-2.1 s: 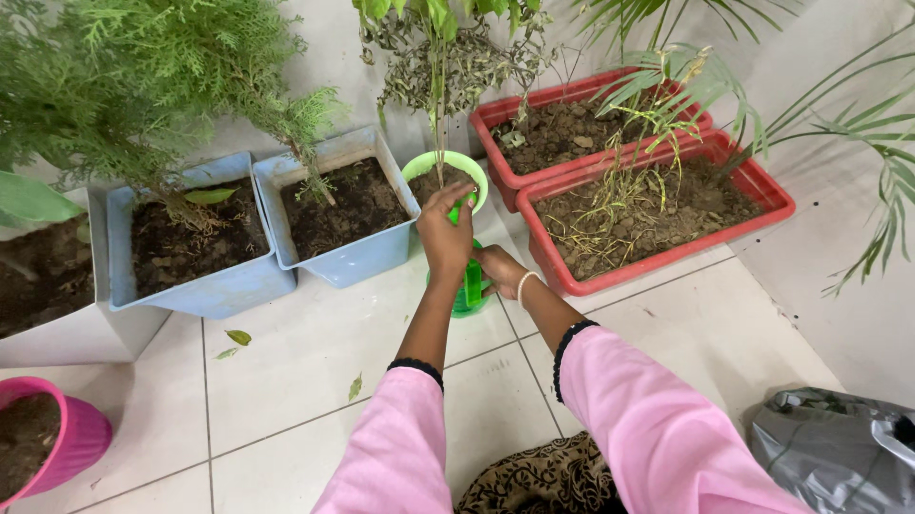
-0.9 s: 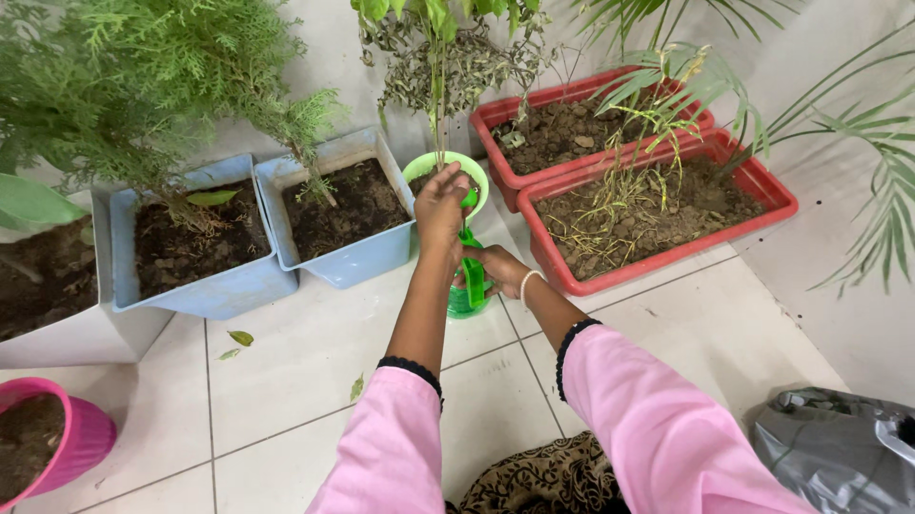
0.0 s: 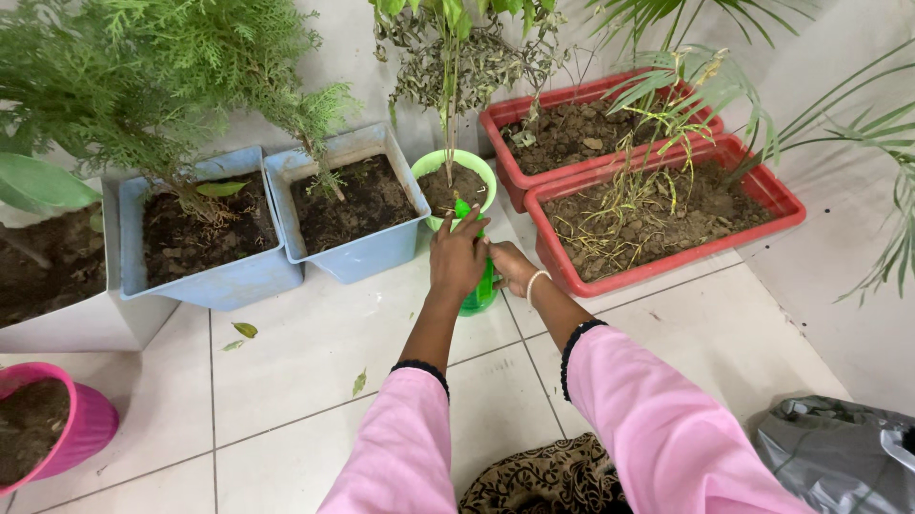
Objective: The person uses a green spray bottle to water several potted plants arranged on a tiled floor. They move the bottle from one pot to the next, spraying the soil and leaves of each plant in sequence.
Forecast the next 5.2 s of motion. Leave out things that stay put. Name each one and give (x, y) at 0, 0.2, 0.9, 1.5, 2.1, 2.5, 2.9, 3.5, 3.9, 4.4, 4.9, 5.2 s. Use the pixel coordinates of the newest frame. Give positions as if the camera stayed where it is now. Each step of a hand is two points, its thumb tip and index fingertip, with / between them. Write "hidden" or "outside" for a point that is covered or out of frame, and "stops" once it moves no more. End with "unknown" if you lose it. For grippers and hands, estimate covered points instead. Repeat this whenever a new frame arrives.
left hand: (482, 243)/(485, 223) (480, 234)/(483, 211) (473, 243)/(463, 255) (493, 246)/(454, 234) (489, 247)/(454, 234) (490, 248)/(457, 234) (488, 247)/(453, 234) (487, 246)/(452, 235) (488, 245)/(453, 235) (489, 245)/(453, 235) (488, 246)/(451, 235) (467, 238)/(422, 240)
right hand: (481, 237)/(473, 252) (479, 236)/(467, 250) (469, 224)/(459, 245) (471, 221)/(459, 243) (466, 224)/(456, 239) (472, 220)/(459, 239) (468, 221)/(456, 242) (464, 223)/(456, 239) (468, 219)/(456, 239) (469, 222)/(456, 237) (466, 226)/(456, 236) (460, 238)/(451, 250)

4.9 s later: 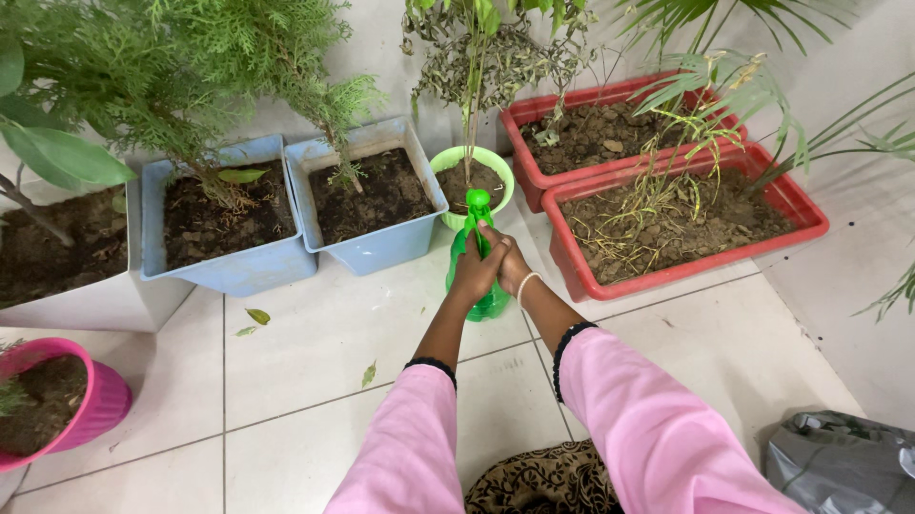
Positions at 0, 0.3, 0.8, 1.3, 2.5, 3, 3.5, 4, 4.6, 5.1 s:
green pump spray bottle: (478, 266) (477, 269) (431, 288) (422, 288) (403, 282) (396, 287) (397, 282) stops
left hand: (505, 243)/(468, 231) (485, 235)/(439, 234) (420, 234)/(424, 216) (412, 249)/(412, 222) (390, 253)/(390, 283) (405, 250)/(393, 264) (401, 251)/(405, 259) (406, 247)/(403, 257) stops
right hand: (483, 222)/(472, 232) (477, 234)/(467, 246) (427, 269)/(418, 278) (418, 259)/(409, 275) (397, 248)/(392, 267) (386, 242)/(383, 267) (386, 242)/(385, 263) (389, 235)/(384, 261) (391, 239)/(388, 259) (394, 242)/(391, 260)

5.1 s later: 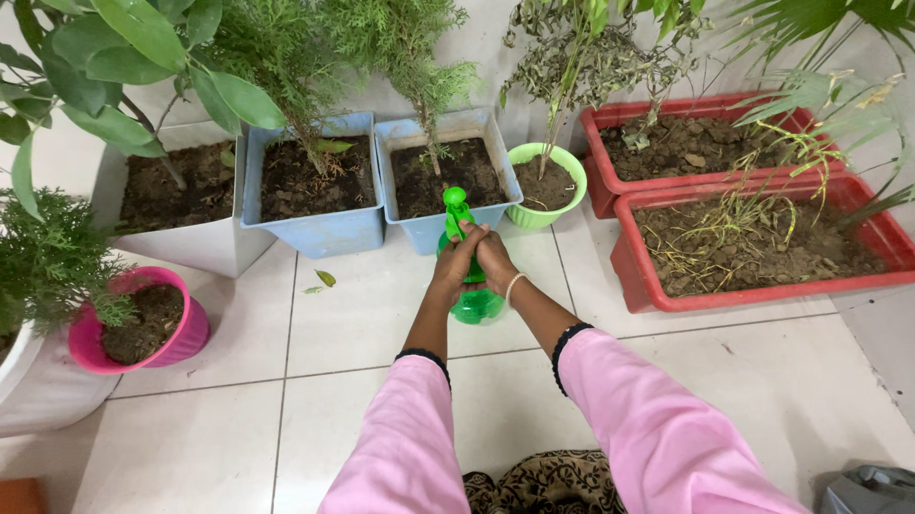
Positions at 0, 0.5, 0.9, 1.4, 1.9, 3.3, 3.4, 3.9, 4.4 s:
left hand: (484, 227)/(471, 237) (477, 228)/(465, 237) (483, 225)/(472, 232) (489, 226)/(477, 237) (487, 228)/(479, 238) (477, 224)/(471, 200) (472, 212)/(465, 189) (475, 254)/(476, 232) (479, 210)/(473, 191)
right hand: (467, 225)/(460, 243) (461, 216)/(451, 242) (467, 214)/(456, 234) (474, 213)/(461, 236) (471, 215)/(460, 238) (466, 267)/(454, 268) (462, 267)/(455, 266) (470, 265)/(456, 270) (468, 262)/(455, 272)

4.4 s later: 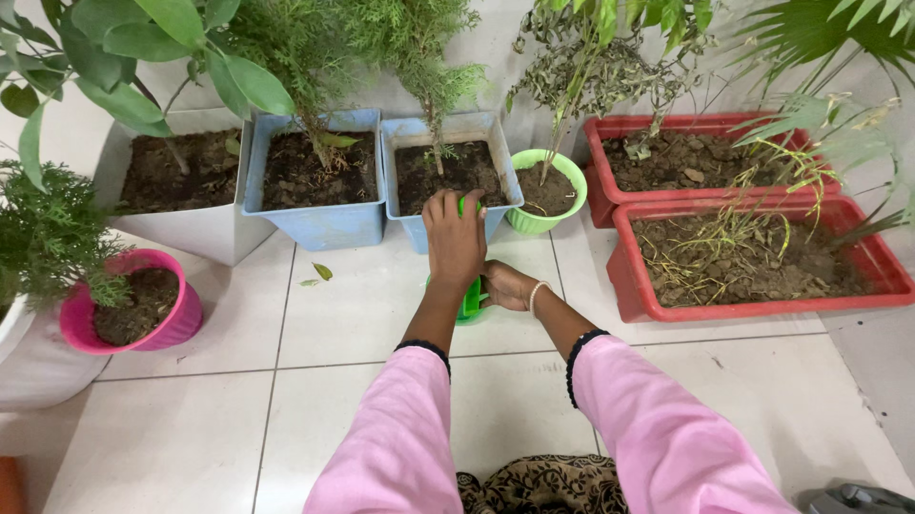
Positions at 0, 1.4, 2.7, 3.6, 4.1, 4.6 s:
left hand: (483, 213)/(478, 194) (480, 226)/(472, 213) (476, 229)/(464, 245) (486, 234)/(470, 242) stops
right hand: (469, 265)/(455, 274) (468, 264)/(455, 274) (465, 223)/(456, 243) stops

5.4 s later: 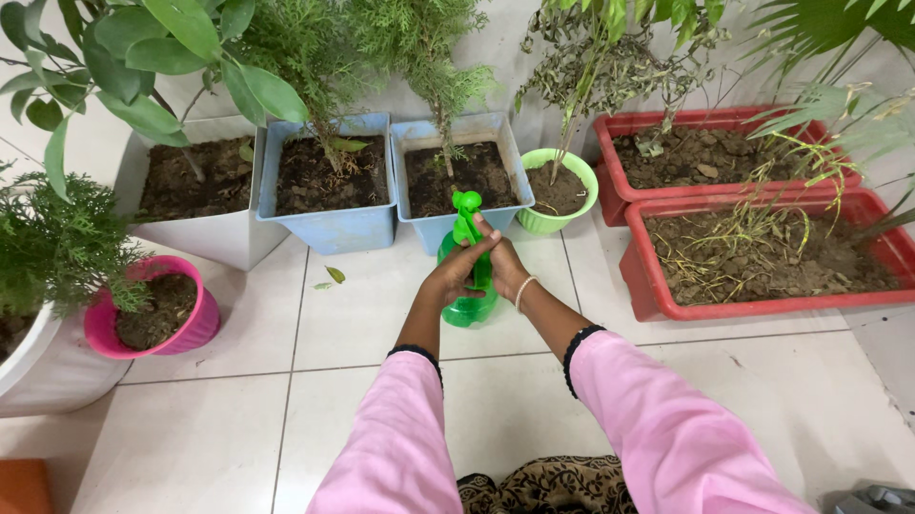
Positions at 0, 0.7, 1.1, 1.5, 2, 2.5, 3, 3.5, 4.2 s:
green pump spray bottle: (466, 268) (472, 280) (470, 281) (470, 280) (465, 280) (467, 279) (457, 276) (405, 261) (351, 257)
left hand: (494, 235)/(470, 240) (488, 238)/(462, 210) (481, 211)/(474, 191) (472, 197)/(472, 165) (476, 234)/(469, 217) (481, 212)/(476, 189) (431, 233)/(420, 259) (388, 242)/(411, 256) (344, 233)/(359, 229)
right hand: (480, 219)/(465, 236) (472, 243)/(457, 255) (471, 258)/(459, 266) (469, 264)/(458, 270) (469, 262)/(455, 272) (472, 257)/(457, 266) (451, 254)/(447, 270) (399, 227)/(394, 242) (362, 202)/(354, 226)

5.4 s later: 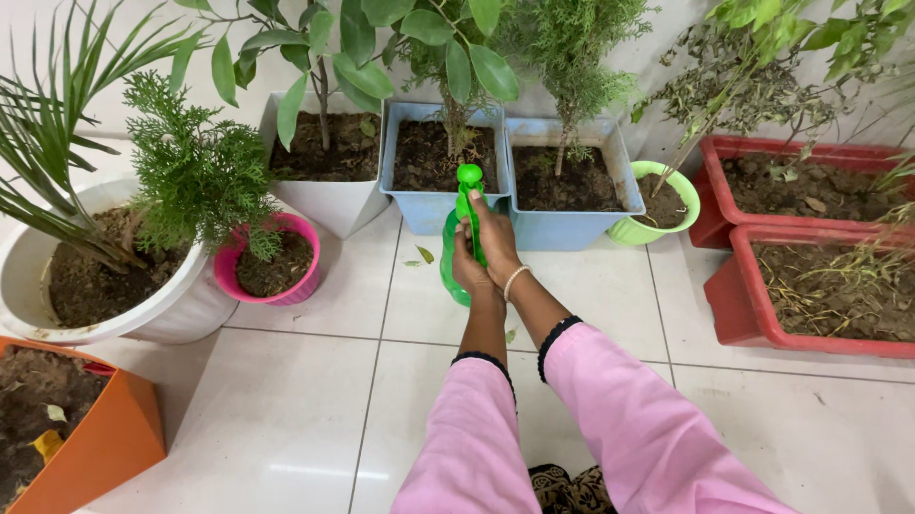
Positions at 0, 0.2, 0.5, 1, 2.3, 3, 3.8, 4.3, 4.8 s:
green pump spray bottle: (467, 243) (465, 242) (465, 243) (468, 242) (467, 243) (461, 241) (440, 238) (376, 226) (369, 227)
left hand: (458, 229)/(471, 220) (455, 227)/(469, 222) (456, 226)/(469, 221) (460, 224)/(470, 222) (460, 225)/(468, 222) (456, 225)/(466, 222) (433, 223)/(446, 218) (377, 227)/(381, 218) (370, 224)/(381, 222)
right hand: (475, 199)/(466, 226) (467, 203)/(459, 220) (473, 201)/(462, 222) (475, 197)/(462, 216) (472, 200)/(461, 220) (470, 199)/(461, 222) (449, 190)/(436, 217) (367, 190)/(366, 215) (367, 186)/(360, 207)

